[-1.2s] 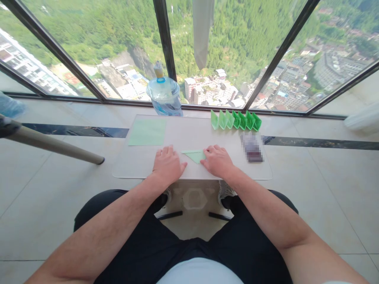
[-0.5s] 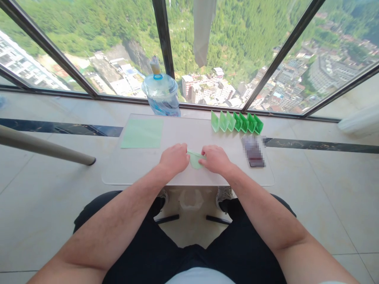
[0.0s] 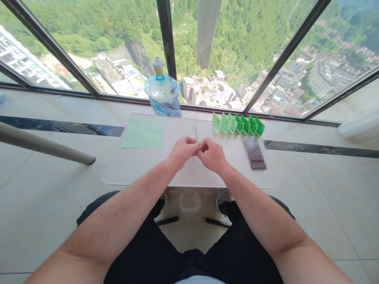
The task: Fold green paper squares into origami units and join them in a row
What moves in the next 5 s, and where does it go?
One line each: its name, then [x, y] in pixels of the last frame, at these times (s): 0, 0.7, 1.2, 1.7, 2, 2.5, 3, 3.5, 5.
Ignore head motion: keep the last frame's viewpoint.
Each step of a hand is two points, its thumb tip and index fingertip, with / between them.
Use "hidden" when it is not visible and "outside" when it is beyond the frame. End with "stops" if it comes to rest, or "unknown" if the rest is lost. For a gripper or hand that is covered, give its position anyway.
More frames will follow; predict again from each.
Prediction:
light green folded paper: [196, 140] [197, 144] [198, 146] [197, 146] [196, 143] [194, 144] [195, 149] [199, 156] [204, 144]
left hand: [206, 142]/[195, 145] [203, 142]/[198, 136] [197, 149]/[202, 147] [197, 145]/[200, 137] [193, 143]/[196, 130] [192, 139]/[196, 135] [198, 138]/[196, 138] [204, 142]/[199, 141] [196, 146]/[202, 132]
right hand: [198, 147]/[202, 150] [197, 147]/[199, 148] [203, 145]/[201, 145] [204, 146]/[196, 136] [205, 147]/[196, 134] [203, 141]/[202, 131] [204, 141]/[199, 140] [204, 143]/[202, 144] [211, 134]/[211, 136]

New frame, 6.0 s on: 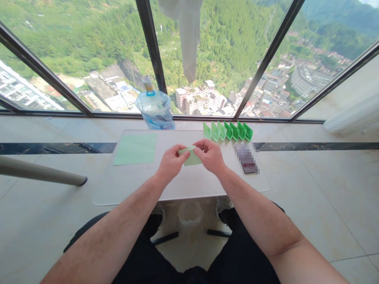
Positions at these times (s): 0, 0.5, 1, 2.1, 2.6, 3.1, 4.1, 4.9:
light green folded paper: [191, 155] [189, 157] [188, 158] [187, 162] [189, 160] [193, 159] [200, 157] [195, 159]
left hand: [192, 152]/[189, 154] [191, 151]/[186, 148] [189, 151]/[185, 149] [188, 152]/[186, 151] [192, 152]/[187, 150] [194, 156]/[187, 153] [183, 152]/[181, 152] [187, 158]/[181, 154]
right hand: [194, 149]/[194, 147] [192, 151]/[192, 150] [190, 151]/[189, 150] [190, 154]/[184, 152] [193, 150]/[193, 152] [195, 149]/[197, 152] [203, 147]/[206, 150] [198, 148]/[201, 152]

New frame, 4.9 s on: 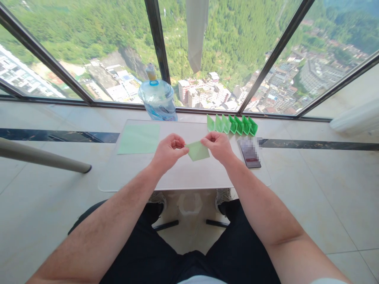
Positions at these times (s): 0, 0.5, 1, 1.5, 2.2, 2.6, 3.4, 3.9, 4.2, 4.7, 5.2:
light green folded paper: [198, 151] [197, 151] [198, 150] [196, 153] [189, 148] [188, 147] [186, 147] [187, 147] [187, 148] [195, 142] [193, 141]
left hand: [190, 150]/[184, 145] [188, 149]/[182, 146] [191, 150]/[186, 144] [191, 158]/[192, 151] [191, 144]/[183, 143] [189, 143]/[181, 141] [186, 141]/[178, 140] [187, 142]/[180, 142] [188, 143]/[181, 142] [191, 147]/[185, 134] [188, 146]/[183, 142]
right hand: [201, 140]/[204, 144] [200, 141]/[202, 145] [202, 141]/[204, 144] [199, 143]/[201, 147] [190, 148]/[193, 144] [191, 142]/[195, 148] [190, 149]/[197, 153] [186, 154]/[188, 152] [188, 151]/[189, 148] [198, 143]/[200, 145] [197, 145]/[197, 134]

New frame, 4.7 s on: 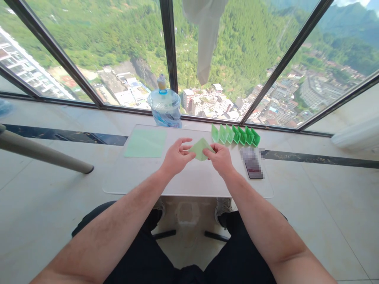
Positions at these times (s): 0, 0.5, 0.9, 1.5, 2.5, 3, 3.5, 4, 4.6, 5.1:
left hand: [197, 154]/[192, 141] [194, 153]/[190, 149] [194, 154]/[195, 139] [195, 155]/[196, 141] [198, 151]/[195, 149] [196, 152]/[193, 151] [194, 152]/[193, 150] [192, 151]/[191, 149] [190, 149]/[189, 149] [198, 151]/[191, 144]
right hand: [204, 150]/[206, 153] [203, 152]/[203, 142] [203, 153]/[201, 142] [200, 153]/[202, 147] [203, 152]/[203, 153] [207, 156]/[201, 150] [206, 156]/[201, 150] [210, 152]/[204, 147] [208, 153]/[204, 150] [200, 154]/[201, 141]

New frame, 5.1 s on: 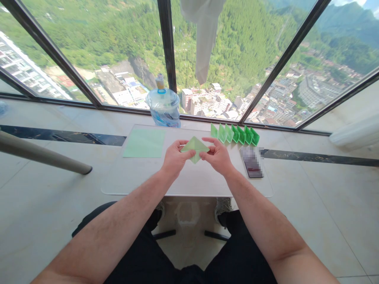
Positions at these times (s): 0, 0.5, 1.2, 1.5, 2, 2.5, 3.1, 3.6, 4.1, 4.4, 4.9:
light green folded paper: [195, 148] [197, 151] [197, 149] [197, 149] [197, 151] [195, 151] [202, 144] [198, 150] stops
left hand: [198, 151]/[190, 144] [199, 152]/[191, 147] [193, 148]/[189, 151] [193, 149]/[189, 152] [198, 152]/[193, 155] [200, 153]/[198, 154] [194, 157]/[200, 147] [196, 151]/[192, 152] [196, 154]/[194, 155] [195, 154]/[195, 154] [192, 150]/[194, 148]
right hand: [199, 154]/[200, 141] [198, 154]/[203, 159] [202, 151]/[205, 154] [202, 152]/[207, 155] [202, 152]/[206, 156] [201, 154]/[206, 158] [200, 149]/[201, 152] [202, 151]/[204, 155] [200, 155]/[204, 158] stops

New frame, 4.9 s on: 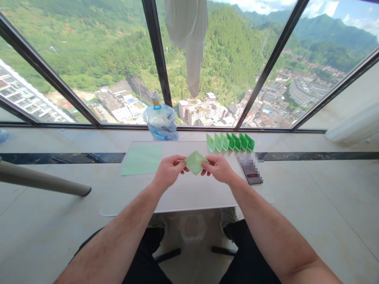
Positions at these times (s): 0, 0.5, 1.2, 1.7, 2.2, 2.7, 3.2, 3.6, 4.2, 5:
left hand: [189, 162]/[190, 161] [188, 162]/[190, 159] [183, 161]/[185, 160] [190, 162]/[184, 158] [194, 163]/[188, 159] [193, 163]/[189, 164] [193, 163]/[188, 165] [192, 163]/[189, 164] [192, 164]/[188, 163] [197, 167]/[193, 160]
right hand: [200, 165]/[199, 168] [204, 163]/[196, 163] [204, 165]/[200, 163] [201, 166]/[200, 168] [194, 166]/[195, 164] [195, 166]/[196, 166] [195, 166]/[196, 168] [195, 166]/[196, 166] [197, 163]/[197, 164] [196, 162]/[198, 156]

